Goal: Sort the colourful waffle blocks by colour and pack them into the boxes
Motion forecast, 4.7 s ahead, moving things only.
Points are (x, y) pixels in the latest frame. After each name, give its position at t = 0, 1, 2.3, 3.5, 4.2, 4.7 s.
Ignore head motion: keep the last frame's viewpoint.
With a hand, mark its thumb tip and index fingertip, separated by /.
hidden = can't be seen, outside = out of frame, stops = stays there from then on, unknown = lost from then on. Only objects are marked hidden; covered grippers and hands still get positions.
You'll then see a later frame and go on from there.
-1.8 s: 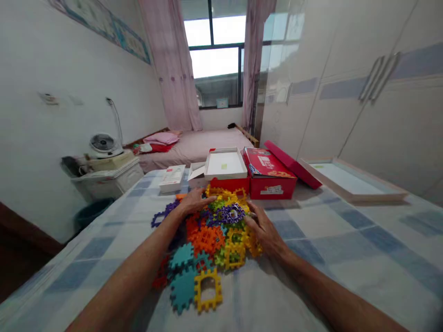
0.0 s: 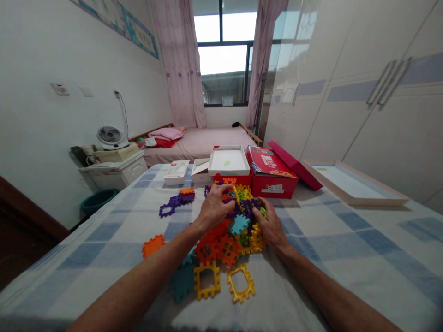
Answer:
yellow arch-frame waffle block: (207, 279) (207, 279) (207, 279) (207, 279) (186, 255) (193, 263)
solid teal waffle block: (239, 225) (234, 272) stops
left hand: (232, 201)/(233, 188) (219, 253)/(231, 244) (213, 193)/(209, 184) (222, 208)/(227, 196) (184, 281)/(190, 229) (192, 200)/(193, 192)
right hand: (255, 207)/(256, 197) (278, 214)/(275, 206) (233, 194)/(233, 194) (224, 208)/(217, 200) (261, 277)/(252, 228) (269, 232)/(263, 211)

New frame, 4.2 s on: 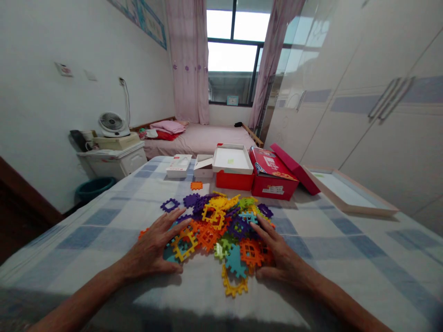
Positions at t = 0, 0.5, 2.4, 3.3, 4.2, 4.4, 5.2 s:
yellow arch-frame waffle block: (185, 244) (193, 253) stops
purple open-frame waffle block: hidden hidden hidden (254, 211) (267, 224) (271, 223) (263, 212)
left hand: (181, 268)/(191, 220) (193, 193)/(194, 186) (172, 182)/(172, 182) (178, 190)/(178, 188) stops
right hand: (255, 271)/(251, 225) (266, 229)/(262, 209) (288, 229)/(283, 215) (257, 209)/(255, 205) (264, 214)/(259, 216) (269, 221)/(268, 222) (266, 212)/(265, 208)

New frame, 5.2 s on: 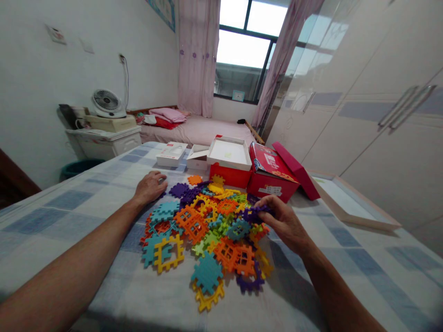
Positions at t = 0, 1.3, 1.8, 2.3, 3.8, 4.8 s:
purple open-frame waffle block: (256, 214) (342, 244) stops
purple waffle block: (253, 199) (253, 199) (257, 203) (322, 219) (313, 227) (313, 227)
purple window waffle block: (190, 196) (190, 196) (190, 196) (190, 196) (186, 192) (217, 165)
right hand: (259, 214)/(258, 209) (271, 209)/(267, 198) (256, 210)/(256, 198) (318, 220)/(325, 211) (187, 203)/(186, 186) (220, 175)/(217, 169)

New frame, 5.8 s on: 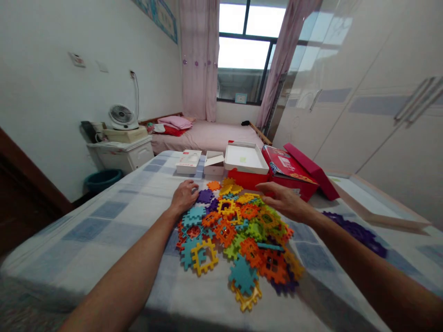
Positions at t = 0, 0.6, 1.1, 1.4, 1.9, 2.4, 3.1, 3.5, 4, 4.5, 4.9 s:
solid purple waffle block: (205, 196) (201, 197) (219, 194) (227, 186) (233, 192) (222, 196) (214, 198) (208, 190) (204, 195) (317, 210) (328, 229)
left hand: (198, 191)/(199, 189) (198, 184)/(203, 182) (202, 184)/(206, 186) (203, 185)/(206, 188) (204, 187)/(207, 187) (204, 188)/(206, 188) (206, 182)/(208, 183) (197, 175)/(203, 179) (189, 171)/(201, 174) (192, 174)/(202, 178) (202, 178)/(206, 183)
right hand: (264, 198)/(255, 189) (205, 201)/(205, 193) (220, 202)/(219, 194) (229, 186)/(229, 185) (232, 196)/(235, 196) (222, 198)/(222, 199) (218, 203)/(216, 201) (215, 190)/(211, 182) (206, 199)/(205, 196) (317, 209)/(312, 205) (318, 207)/(311, 200)

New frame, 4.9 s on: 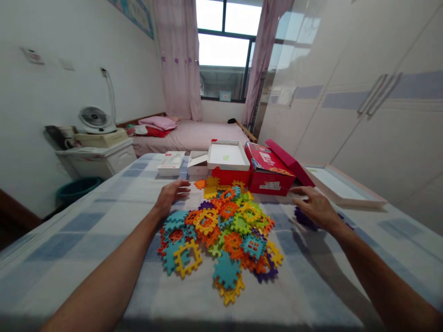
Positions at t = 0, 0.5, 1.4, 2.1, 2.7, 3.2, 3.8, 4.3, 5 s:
purple waffle block: (206, 207) (203, 203) (201, 196) (207, 198) (202, 203) (188, 203) (180, 206) (244, 186) (318, 210)
orange window waffle block: hidden hidden (194, 202) (197, 202) (186, 199) (179, 192) (170, 183) (174, 187) (186, 198)
left hand: (183, 179)/(188, 183) (191, 191)/(193, 195) (190, 191)/(194, 194) (197, 205)/(200, 196) (179, 192)/(183, 189) (187, 191)/(187, 189) (168, 179)/(166, 176) (174, 182)/(173, 177) (195, 192)/(194, 189)
right hand: (294, 197)/(288, 191) (206, 208)/(197, 202) (201, 194)/(198, 193) (209, 193)/(206, 192) (201, 198)/(196, 199) (186, 200)/(185, 199) (182, 205)/(182, 206) (244, 185)/(240, 184) (317, 207)/(319, 199)

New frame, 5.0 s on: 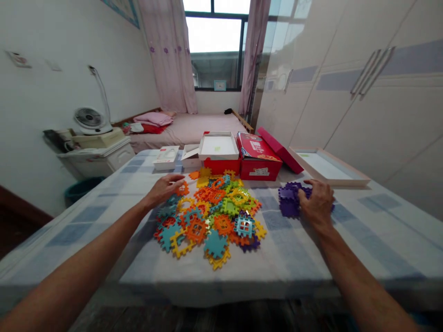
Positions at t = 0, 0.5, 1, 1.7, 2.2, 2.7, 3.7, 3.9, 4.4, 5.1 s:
yellow arch-frame waffle block: (217, 255) (218, 242) (218, 231) (220, 235) stops
solid teal waffle block: (215, 243) (219, 218) (223, 198) (221, 202) stops
purple arch-frame waffle block: (249, 241) (249, 241) (249, 241) (249, 241) (249, 241) (246, 241) (241, 267) (241, 267) (246, 257) (288, 198)
purple open-frame waffle block: hidden hidden hidden (248, 207) (257, 221) (253, 236) (240, 258) (240, 262) (246, 253) (289, 194)
left hand: (186, 183)/(186, 180) (234, 280)/(248, 254) (220, 212)/(219, 201) (167, 182)/(170, 184) (170, 183)/(171, 186) stops
right hand: (301, 189)/(304, 182) (296, 190)/(297, 181) (296, 191)/(295, 183) (241, 205)/(248, 205) (259, 214)/(257, 218) (254, 235)/(249, 233) (246, 258)/(236, 254) (247, 257)/(235, 256) (258, 250)/(245, 250) (286, 194)/(280, 183)

